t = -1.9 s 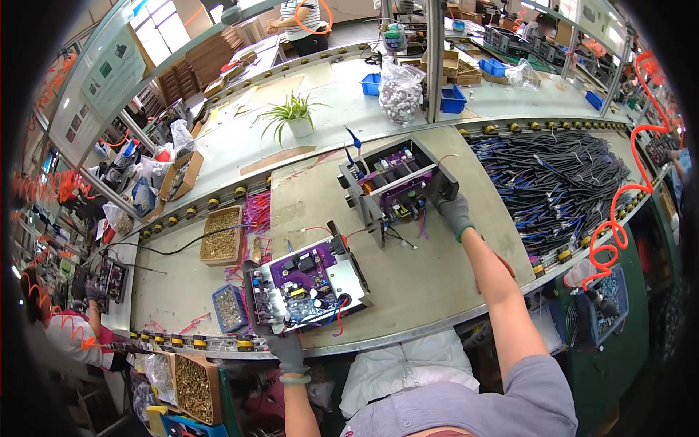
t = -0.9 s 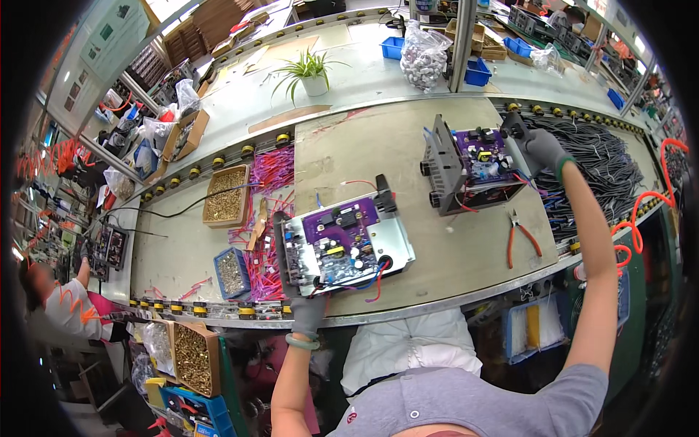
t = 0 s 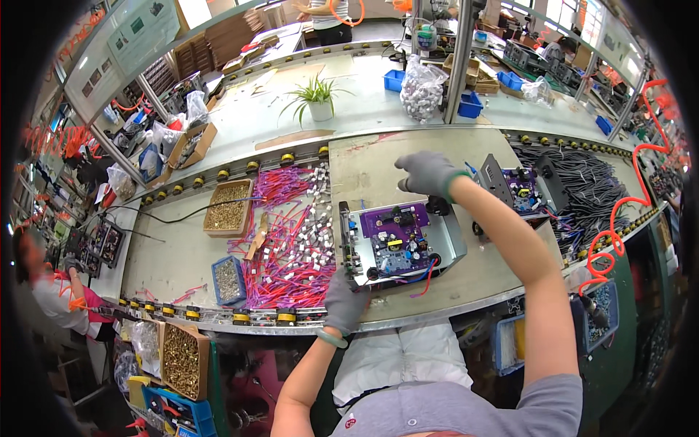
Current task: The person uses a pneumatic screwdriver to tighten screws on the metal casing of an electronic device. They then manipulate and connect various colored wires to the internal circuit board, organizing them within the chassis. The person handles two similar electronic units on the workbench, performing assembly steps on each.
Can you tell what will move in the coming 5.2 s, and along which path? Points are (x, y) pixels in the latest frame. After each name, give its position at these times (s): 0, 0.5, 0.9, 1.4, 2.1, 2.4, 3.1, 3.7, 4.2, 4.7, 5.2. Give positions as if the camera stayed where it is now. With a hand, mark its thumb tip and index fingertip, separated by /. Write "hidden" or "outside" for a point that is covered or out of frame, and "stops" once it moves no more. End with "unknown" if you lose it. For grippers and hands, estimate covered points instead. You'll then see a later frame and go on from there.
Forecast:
left hand: (367, 285)/(351, 271) (320, 255)/(315, 232) (374, 227)/(371, 212) (372, 226)/(369, 212) (394, 233)/(392, 213) (415, 231)/(418, 221) (413, 233)/(408, 222) (382, 227)/(377, 219) (384, 226)/(380, 218) (378, 222)/(374, 212) (424, 304)/(419, 292)
right hand: (404, 183)/(405, 170) (417, 198)/(407, 198) (431, 204)/(425, 205) (420, 211)/(419, 202) (438, 250)/(437, 246) (428, 230)/(430, 223) (426, 229)/(431, 230) (427, 238)/(431, 238) (430, 240)/(429, 241) (431, 240)/(428, 236) (437, 295)/(434, 291)

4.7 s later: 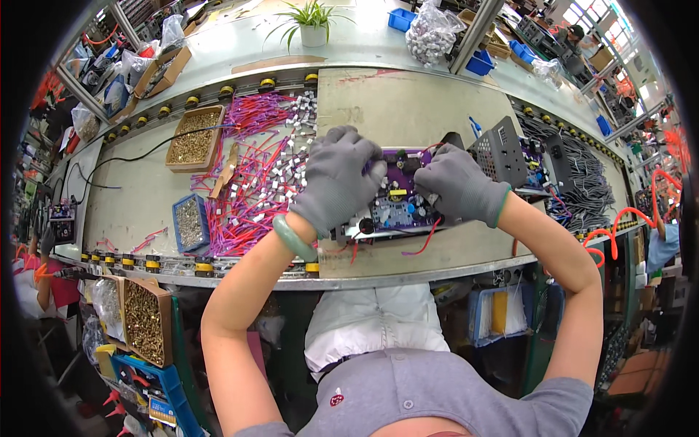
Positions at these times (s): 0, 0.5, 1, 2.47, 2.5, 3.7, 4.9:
left hand: (377, 164)/(373, 152) (416, 266)/(412, 252) (430, 226)/(440, 247) (399, 251)/(415, 230) (399, 251)/(414, 229) (381, 272)/(382, 273) (344, 280)/(337, 277)
right hand: (431, 194)/(430, 189) (431, 257)/(428, 252) (436, 234)/(438, 226) (434, 187)/(441, 185) (435, 188)/(442, 185) (432, 240)/(415, 246) (371, 229)/(377, 201)

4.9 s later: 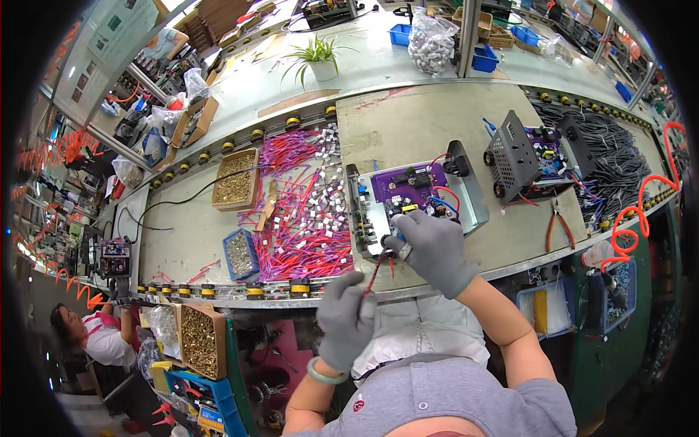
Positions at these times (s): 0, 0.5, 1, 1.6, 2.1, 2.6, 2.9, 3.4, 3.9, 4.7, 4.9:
left hand: (370, 292)/(365, 290) (375, 169)/(372, 179) (370, 169)/(370, 178) (367, 171)/(368, 181) (367, 170)/(367, 184) (370, 171)/(370, 183) (369, 179)/(361, 187) (366, 191)/(366, 176) (365, 185)/(365, 182) (357, 211)/(361, 195) (357, 213)/(362, 195)
right hand: (395, 244)/(395, 218) (393, 229)/(399, 218) (392, 225)/(393, 220) (391, 246)/(391, 242) (391, 242)/(392, 242) (381, 243)/(387, 234) (380, 203)/(379, 187) (373, 188)/(368, 194) (372, 195)/(368, 196) (386, 198)/(384, 194) (385, 201)/(384, 197)

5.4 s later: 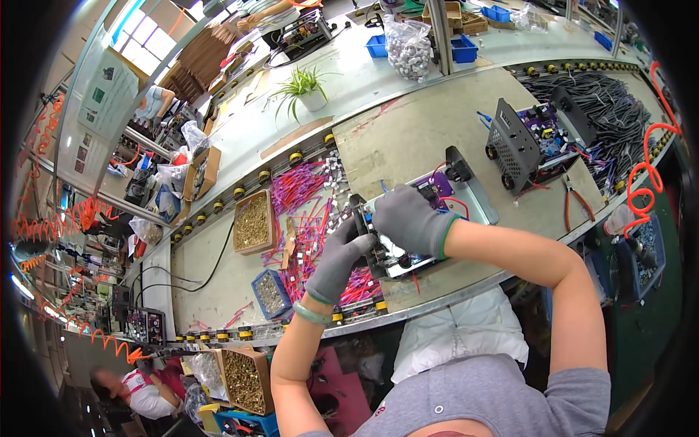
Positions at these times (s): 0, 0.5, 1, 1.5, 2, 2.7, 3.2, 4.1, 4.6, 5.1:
red and purple wire with white connectors: hidden hidden hidden hidden hidden (327, 215) (356, 188) (397, 189) (387, 194) (382, 215)
left hand: (371, 238)/(375, 221) (366, 232)/(359, 214) (375, 224)/(368, 227) (381, 246)/(365, 216) (391, 240)/(374, 214) (333, 226)/(331, 225) (361, 191)/(361, 189) (399, 223)/(383, 212) (375, 208)/(375, 193) (373, 224)/(365, 211)
right hand: (391, 222)/(391, 218) (386, 230)/(372, 194) (386, 232)/(382, 228) (386, 220)/(387, 226) (390, 216)/(394, 221) (457, 193)/(451, 186) (450, 196)/(447, 189) (450, 200)/(447, 193) (437, 201)/(430, 189) (391, 208)/(387, 207)

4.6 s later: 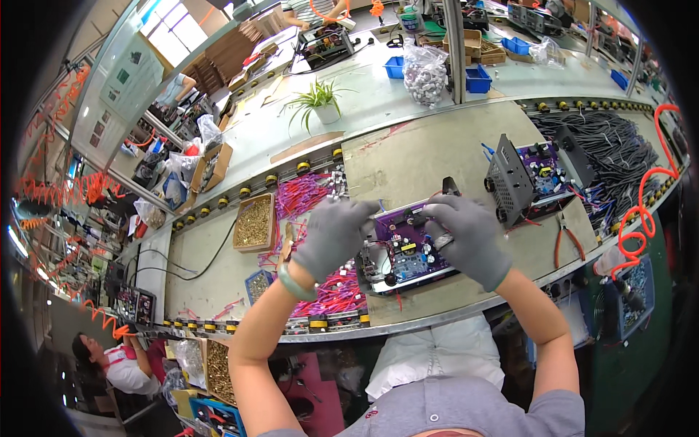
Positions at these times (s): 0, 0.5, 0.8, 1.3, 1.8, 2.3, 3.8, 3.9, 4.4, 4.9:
red and purple wire with white connectors: (383, 214) (377, 232) (381, 233) (382, 242) (382, 242) (382, 242) hidden hidden hidden hidden
red and purple wire with white connectors: hidden hidden hidden hidden hidden (304, 245) (422, 200) (421, 203) (431, 217) (435, 219)
red and purple wire with white connectors: hidden hidden hidden hidden hidden hidden (457, 209) (454, 213) (454, 218) (464, 232)
left hand: (372, 225)/(374, 210) (368, 239)/(363, 226) (370, 245)/(363, 236) (358, 239)/(369, 230) (327, 233)/(322, 230) (304, 240)/(303, 243) (427, 217)/(426, 214) (426, 219)/(426, 217) (430, 229)/(429, 226) (429, 235)/(427, 233)
right hand: (430, 226)/(425, 215) (387, 227)/(384, 225) (391, 227)/(388, 225) (394, 233)/(389, 223) (456, 217)/(453, 204) (452, 218)/(449, 202) (445, 224)/(444, 219) (442, 228)/(441, 223) (444, 231)/(442, 227) (452, 234)/(443, 228)

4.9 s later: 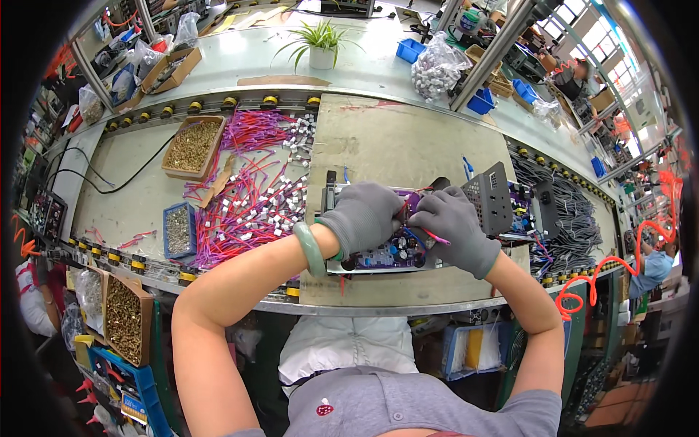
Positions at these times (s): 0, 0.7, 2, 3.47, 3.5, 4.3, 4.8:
red and purple wire with white connectors: (405, 210) (407, 211) (406, 209) (375, 184) (374, 185) (385, 204) (395, 208)
red and purple wire with white connectors: (434, 235) (415, 255) (412, 250) (418, 204) (417, 204) (421, 206) (428, 201)
left hand: (395, 224)/(390, 221) (393, 227)/(385, 223) (396, 223)/(386, 217) (380, 215)/(379, 213) (380, 215)/(379, 213) (388, 224)/(386, 216) (392, 220)/(394, 212)
right hand: (419, 233)/(414, 224) (417, 235)/(413, 229) (419, 234)/(414, 230) (411, 216)/(412, 212) (410, 216)/(411, 212) (411, 218)/(415, 212) (416, 214)/(417, 208)

